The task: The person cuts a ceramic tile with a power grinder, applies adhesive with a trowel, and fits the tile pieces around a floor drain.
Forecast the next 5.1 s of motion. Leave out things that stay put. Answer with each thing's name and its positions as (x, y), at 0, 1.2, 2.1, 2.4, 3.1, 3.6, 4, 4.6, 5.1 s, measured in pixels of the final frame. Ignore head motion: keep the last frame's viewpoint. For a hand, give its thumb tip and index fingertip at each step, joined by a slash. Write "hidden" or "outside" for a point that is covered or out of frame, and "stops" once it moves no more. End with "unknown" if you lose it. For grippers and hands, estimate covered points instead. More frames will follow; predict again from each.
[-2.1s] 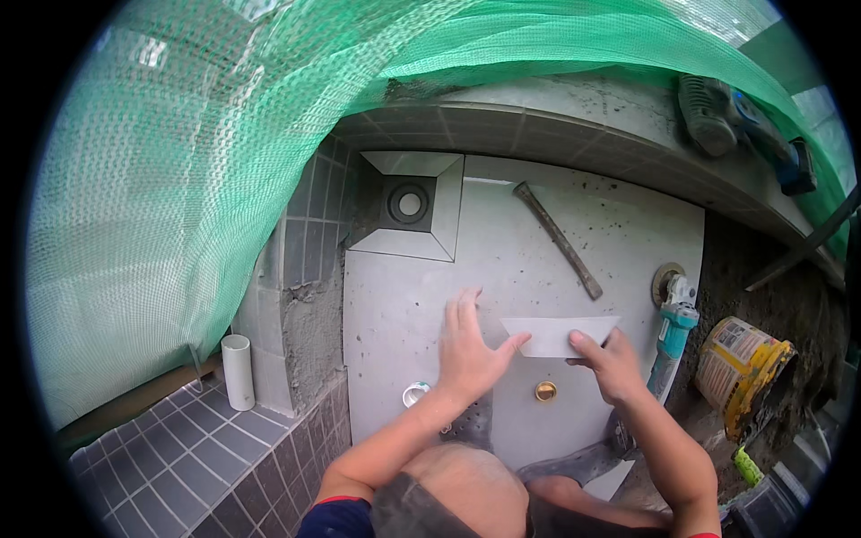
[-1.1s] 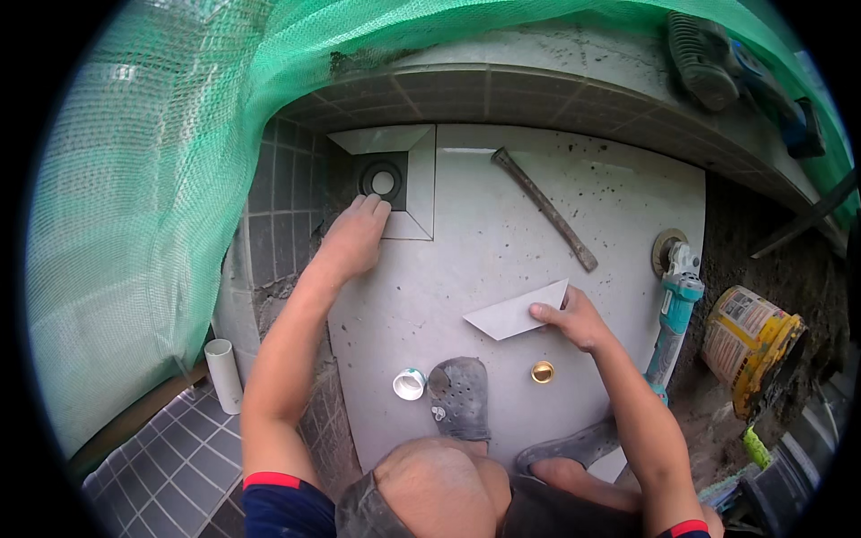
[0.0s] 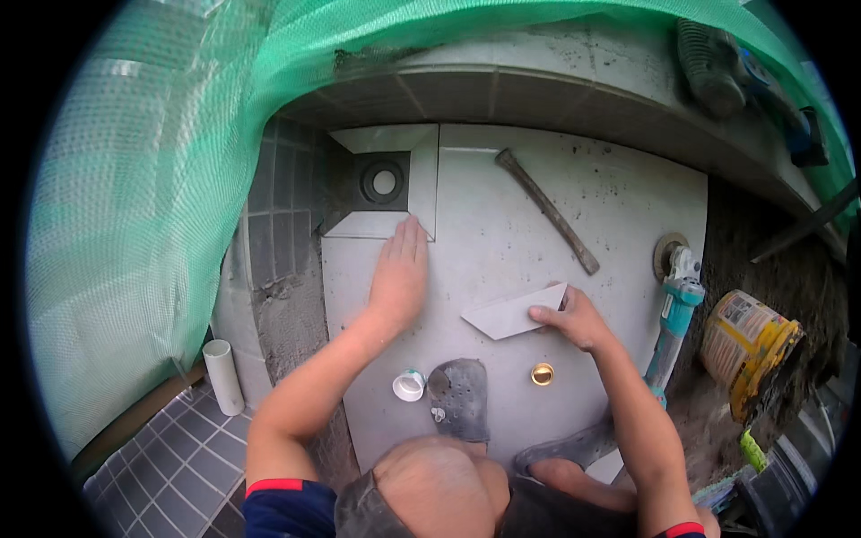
white trapezoid tile piece: (515, 313) (515, 312) (514, 312) (522, 280) (336, 168) (336, 167) (337, 171) stops
left hand: (412, 266)/(417, 230) (384, 150)/(391, 135) (384, 171)/(393, 150) (513, 324)/(520, 283) (351, 190)/(332, 171) (351, 183)/(337, 172) (345, 182)/(338, 169) (344, 195)/(342, 176) (358, 193)/(347, 172)
right hand: (531, 309)/(540, 305) (529, 311)/(536, 304) (530, 310)/(534, 304) (521, 290)/(520, 280) (532, 300)/(523, 301) stops

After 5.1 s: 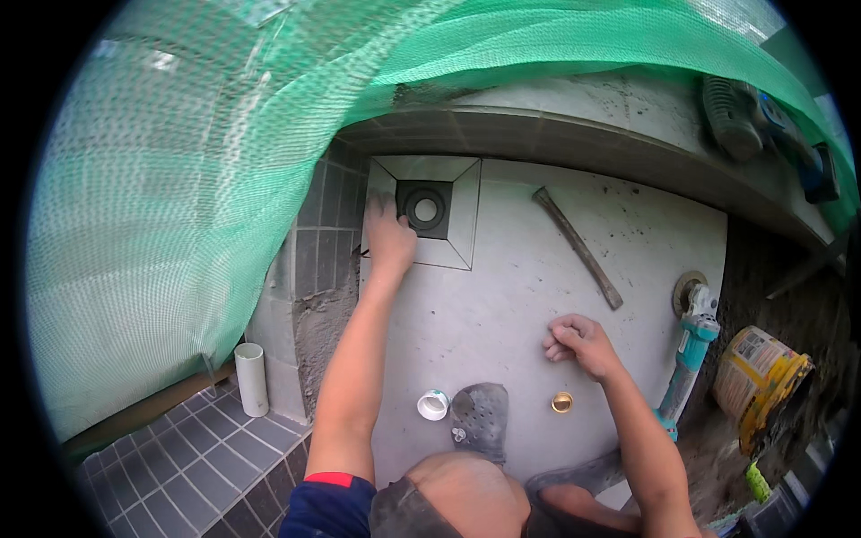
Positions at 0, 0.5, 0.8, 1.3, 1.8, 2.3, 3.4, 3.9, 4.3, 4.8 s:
white trapezoid tile piece: (425, 168) (425, 168) (425, 168) (425, 168) (439, 162) (437, 156) (694, 386) (657, 368) (611, 368) (611, 365)
teal cordless angle grinder: (690, 354) (690, 354) (690, 354) (690, 354) (690, 354) (690, 354) (690, 354) (690, 354) (686, 380) (688, 437)
left hand: (400, 216)/(390, 196) (386, 250)/(378, 237) (395, 196)/(377, 188) (395, 195)/(385, 181) (427, 185)/(439, 162) (423, 169)/(431, 147) (642, 410)/(662, 413) (660, 380)/(648, 347) (597, 379)/(596, 350) (592, 374)/(595, 352)
right hand: (557, 327)/(551, 329) (561, 326)/(554, 330) (559, 325)/(550, 329) (557, 324)/(549, 328) (558, 326)/(550, 329) (557, 326)/(549, 329) (685, 449)/(672, 401) (666, 393)/(679, 377) (670, 389)/(671, 385) (670, 466)/(668, 451)

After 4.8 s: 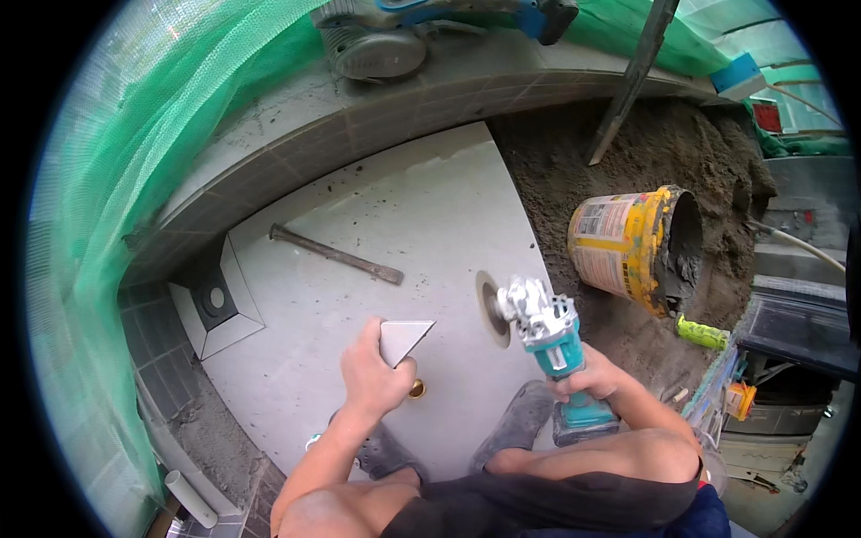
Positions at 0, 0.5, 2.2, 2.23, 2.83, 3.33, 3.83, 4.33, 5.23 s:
white trapezoid tile piece: (400, 342) (417, 341) (423, 338) (423, 338) (423, 339) (423, 339) (422, 340) (384, 350) (373, 363)
teal cordless angle grinder: (557, 352) (549, 369) (551, 367) (550, 367) (548, 368) (547, 367) (544, 369) (552, 321) (524, 306)
left hand: (400, 357)/(389, 337) (411, 360)/(399, 341) (415, 359)/(403, 338) (415, 359)/(403, 338) (416, 360)/(404, 341) (415, 360)/(403, 342) (414, 362)/(402, 343) (394, 372)/(386, 355) (386, 376)/(375, 359)
right hand: (560, 389)/(551, 375) (560, 403)/(540, 388) (571, 399)/(549, 382) (571, 398)/(549, 382) (570, 398)/(550, 383) (572, 399)/(552, 383) (568, 399)/(549, 385) (560, 350)/(540, 335) (515, 325)/(506, 317)

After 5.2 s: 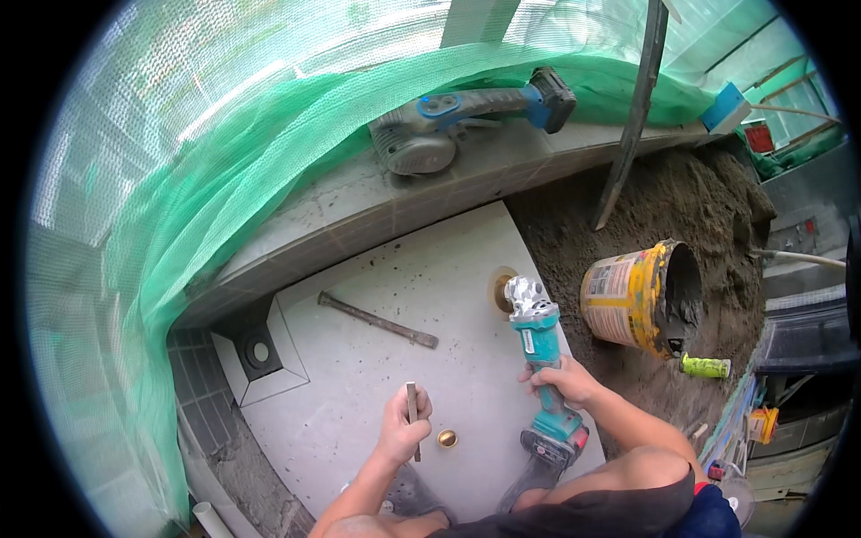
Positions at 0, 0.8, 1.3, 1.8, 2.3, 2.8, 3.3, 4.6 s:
white trapezoid tile piece: (413, 414) (406, 408) (416, 392) (565, 302) (625, 335) (611, 333) (594, 328) (596, 324)
teal cordless angle grinder: (542, 360) (523, 355) (545, 362) (608, 366) stops
trowel with lime-green handle: (686, 363) (686, 363) (686, 363) (696, 333) (710, 310) (695, 347) (628, 333) (591, 373)
left hand: (424, 425)/(414, 411) (425, 406)/(414, 387) (430, 380)/(434, 372) (581, 327)/(568, 311) (656, 333)/(633, 327) (616, 304)/(622, 318) (598, 289)/(603, 310) (592, 280)/(601, 299)
right hand: (535, 379)/(528, 373) (502, 373)/(506, 368) (497, 375)/(511, 361) (697, 359)/(701, 350) (729, 335)/(732, 333) (725, 378)/(725, 374) (626, 417)/(620, 405) (572, 412)/(584, 403)

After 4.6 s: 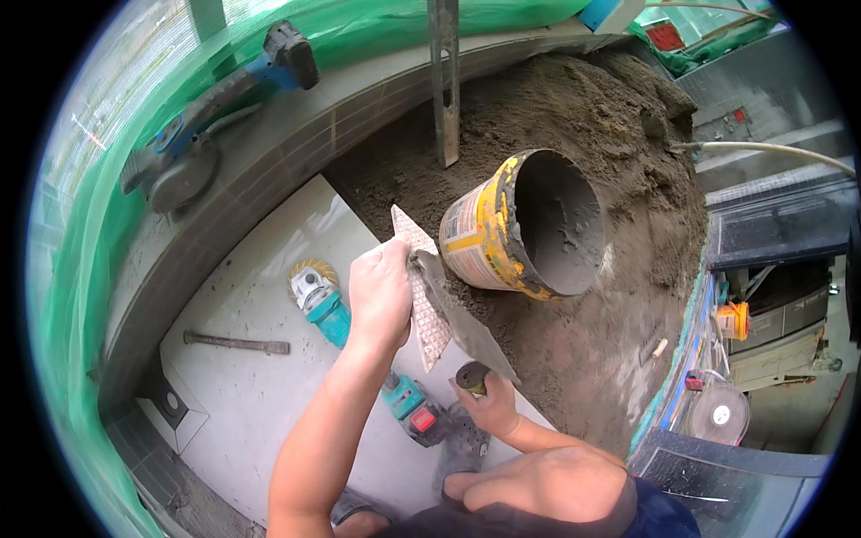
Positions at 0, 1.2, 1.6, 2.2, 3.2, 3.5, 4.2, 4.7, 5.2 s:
white trapezoid tile piece: (421, 289) (395, 283) (401, 297) (366, 315) (366, 320) (359, 342) (351, 319) (332, 271) (321, 250)
trowel with lime-green handle: (467, 336) (483, 313) (470, 317) (465, 315) (460, 321) (468, 302) (463, 301) (445, 341) (435, 367)
left hand: (400, 237)/(420, 257) (372, 233)/(409, 252) (380, 248)/(419, 269) (348, 253)/(391, 298) (339, 269)/(388, 260) (360, 288)/(387, 283) (347, 268)/(380, 281) (302, 235)/(346, 232) (307, 249)/(320, 221)
right hand: (458, 385)/(468, 373) (537, 363)/(518, 375) (529, 380)/(522, 374) (525, 384)/(531, 359) (515, 369)/(500, 386) (524, 369)/(521, 354) (523, 353)/(513, 369) (518, 375)/(502, 402) (508, 395)/(497, 421)

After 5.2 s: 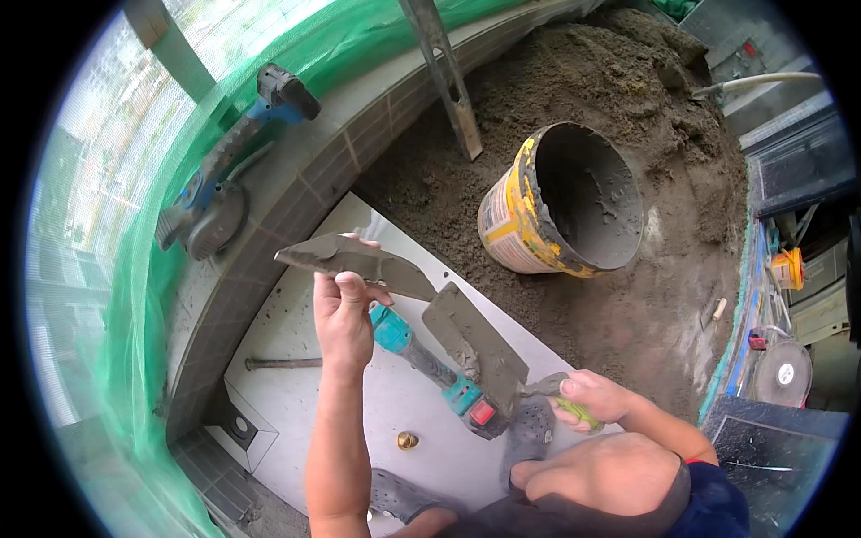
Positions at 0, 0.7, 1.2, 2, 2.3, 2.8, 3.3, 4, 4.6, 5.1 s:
white trapezoid tile piece: (357, 266) (344, 278) (273, 305) (243, 435) (247, 405) (245, 389) (268, 423) (242, 415) (215, 415) (218, 404)
trowel with lime-green handle: (487, 360) (492, 337) (625, 228) (633, 294) stops
left hand: (342, 268)/(352, 239) (292, 280)/(335, 242) (237, 267)/(286, 260) (219, 436)/(242, 434) (244, 397)/(264, 386) (243, 398)/(263, 382) (284, 426)/(257, 409) (243, 418)/(228, 407) (223, 424)/(208, 408) (228, 416)/(212, 397)
right hand: (562, 381)/(554, 408) (570, 368)/(554, 394) (669, 333)/(655, 324) (443, 381)/(433, 365) (293, 408)/(267, 399) (266, 412)/(249, 401) (288, 421)/(257, 408) (289, 396)/(277, 359) (335, 364)/(339, 340) unknown

